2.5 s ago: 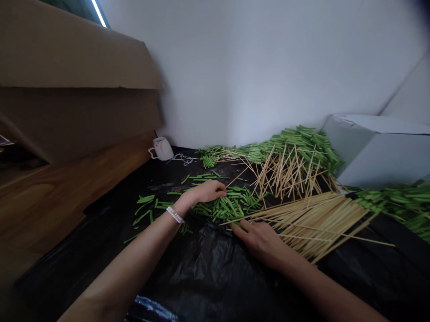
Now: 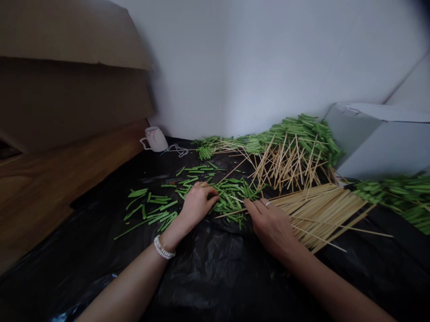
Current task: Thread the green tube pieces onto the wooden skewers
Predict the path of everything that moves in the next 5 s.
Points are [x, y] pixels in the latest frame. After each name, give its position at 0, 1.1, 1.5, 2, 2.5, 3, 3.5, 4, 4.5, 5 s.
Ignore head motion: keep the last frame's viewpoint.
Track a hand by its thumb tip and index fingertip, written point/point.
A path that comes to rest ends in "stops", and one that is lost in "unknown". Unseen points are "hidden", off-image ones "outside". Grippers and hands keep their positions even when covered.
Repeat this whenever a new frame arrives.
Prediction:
wooden skewer: [290, 224] [285, 224] [286, 225] [283, 228] [275, 227] [277, 230] [273, 231] [269, 227] [274, 217] [271, 220]
green tube piece: hidden [227, 190] [228, 191] [230, 193] [227, 190] [228, 192] [236, 202] [238, 203] [247, 196] [243, 201]
left hand: [219, 197]/[218, 197] [226, 195]/[228, 191] [228, 196]/[229, 191] [231, 197]/[230, 193] [226, 195]/[225, 193] [228, 198]/[227, 196] [236, 204]/[233, 204] [237, 205]/[234, 204] [215, 186]/[215, 187] [217, 191]/[216, 190]

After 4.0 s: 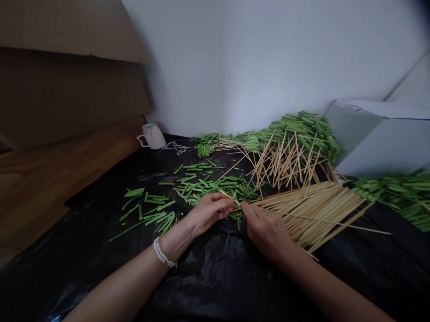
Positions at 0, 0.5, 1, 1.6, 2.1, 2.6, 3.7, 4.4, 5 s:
wooden skewer: [268, 224] [273, 215] [270, 218] [270, 219] [269, 219] [264, 220] [267, 218] stops
green tube piece: [236, 201] [246, 194] [242, 199] [241, 199] [241, 199] [238, 202] hidden hidden hidden
green tube piece: hidden hidden [214, 185] [219, 183] [219, 186] [233, 201] hidden hidden hidden
left hand: [236, 203]/[233, 202] [213, 184]/[213, 184] [215, 189]/[214, 188] [219, 187]/[218, 185] [219, 190]/[218, 187] [230, 203]/[228, 200] [218, 195]/[223, 193] [211, 194]/[217, 189] [216, 184]/[217, 179]
right hand: [252, 214]/[241, 207] [259, 205]/[250, 198] [255, 208]/[245, 202] [253, 209]/[244, 200] [254, 210]/[244, 200] [251, 214]/[240, 204] [253, 209]/[243, 200] stops

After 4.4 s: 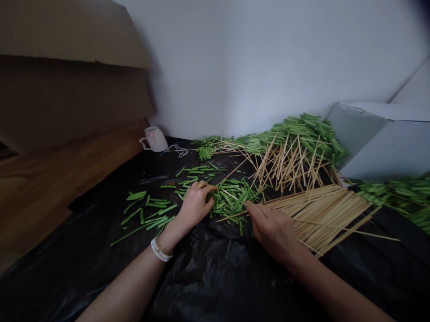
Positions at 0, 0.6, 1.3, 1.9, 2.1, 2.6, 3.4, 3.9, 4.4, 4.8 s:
green tube piece: hidden [216, 185] [219, 189] [222, 188] [224, 187] [225, 191] hidden hidden hidden hidden
left hand: [212, 198]/[219, 192] [217, 188]/[219, 183] [221, 191]/[222, 188] [223, 193]/[222, 189] [223, 192]/[223, 190] [225, 195]/[224, 195] [204, 179]/[204, 180] [202, 191]/[209, 185] [211, 186]/[210, 187] [216, 187]/[216, 187]

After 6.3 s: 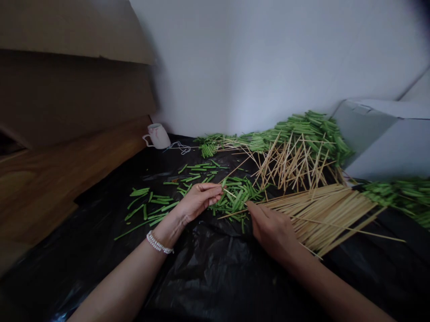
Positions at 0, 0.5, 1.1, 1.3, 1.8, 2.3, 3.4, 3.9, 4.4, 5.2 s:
green tube piece: [223, 185] [225, 187] [224, 183] [225, 183] [224, 184] [224, 184] [227, 189] [228, 192] [234, 202] hidden
left hand: [223, 190]/[224, 188] [228, 196]/[229, 195] [225, 189]/[225, 187] [225, 190]/[226, 186] [224, 188]/[223, 188] [224, 188]/[224, 187] [228, 190]/[228, 193] [228, 191]/[228, 189] [237, 198]/[235, 200] [191, 191]/[188, 193]

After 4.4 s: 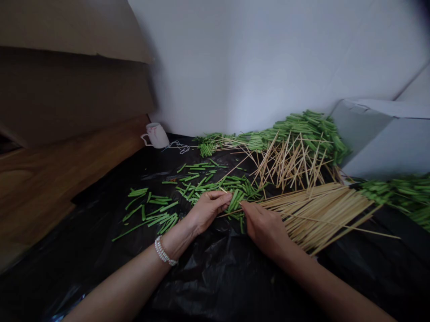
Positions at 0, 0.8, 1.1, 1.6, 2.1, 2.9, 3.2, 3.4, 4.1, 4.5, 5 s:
green tube piece: hidden hidden hidden [217, 186] [219, 186] [221, 190] [221, 188] [222, 189] [227, 199] hidden hidden
left hand: [235, 197]/[234, 199] [190, 190]/[186, 192] [207, 179]/[205, 182] [218, 189]/[217, 186] [219, 190]/[219, 187] [223, 193]/[221, 190] [221, 191]/[221, 190] [223, 192]/[221, 192] [227, 196]/[225, 196] [216, 183]/[218, 184] [184, 186]/[190, 185]

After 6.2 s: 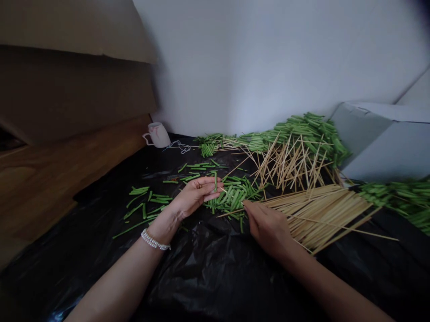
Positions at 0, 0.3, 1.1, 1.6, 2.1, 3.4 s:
green tube piece: [216, 182] [218, 184] [221, 185] [222, 186] [226, 195] hidden
left hand: [217, 186]/[219, 181] [220, 188]/[219, 184] [221, 190]/[221, 187] [222, 190]/[221, 189] [226, 195]/[224, 194] [200, 196]/[202, 196]

